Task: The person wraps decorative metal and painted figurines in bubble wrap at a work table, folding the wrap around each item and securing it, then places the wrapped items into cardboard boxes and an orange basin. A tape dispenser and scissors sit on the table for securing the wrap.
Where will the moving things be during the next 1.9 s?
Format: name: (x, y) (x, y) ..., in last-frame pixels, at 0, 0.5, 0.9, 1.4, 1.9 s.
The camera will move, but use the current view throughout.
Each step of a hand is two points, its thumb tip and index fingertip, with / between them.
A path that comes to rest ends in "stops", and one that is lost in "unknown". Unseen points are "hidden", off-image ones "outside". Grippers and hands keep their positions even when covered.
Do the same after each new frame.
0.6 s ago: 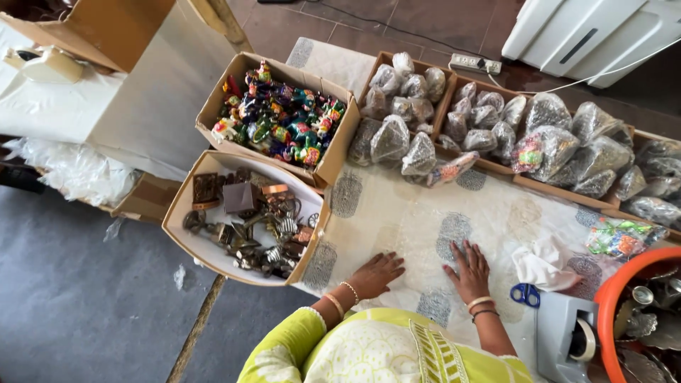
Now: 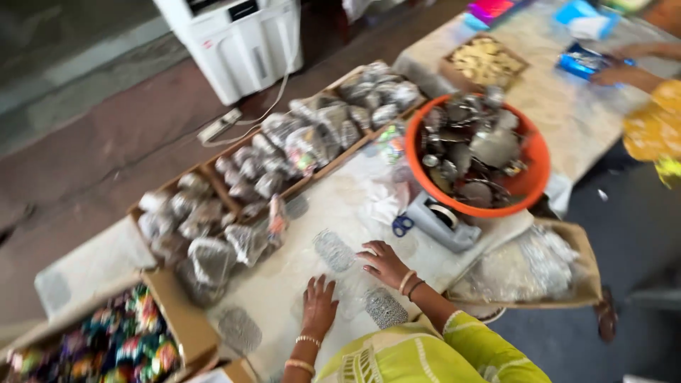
ribbed leaf-shaped metal dish: (476, 193) (476, 193) (471, 181) (438, 178) (444, 173)
left hand: (337, 302)/(333, 281) (344, 299)/(339, 278) (340, 301)/(345, 278) (340, 298)/(344, 286) (348, 294)/(346, 289)
right hand: (364, 269)/(358, 253) (477, 211)/(478, 208) (454, 184)/(458, 180) (434, 181)/(440, 169) (464, 168)/(463, 160)

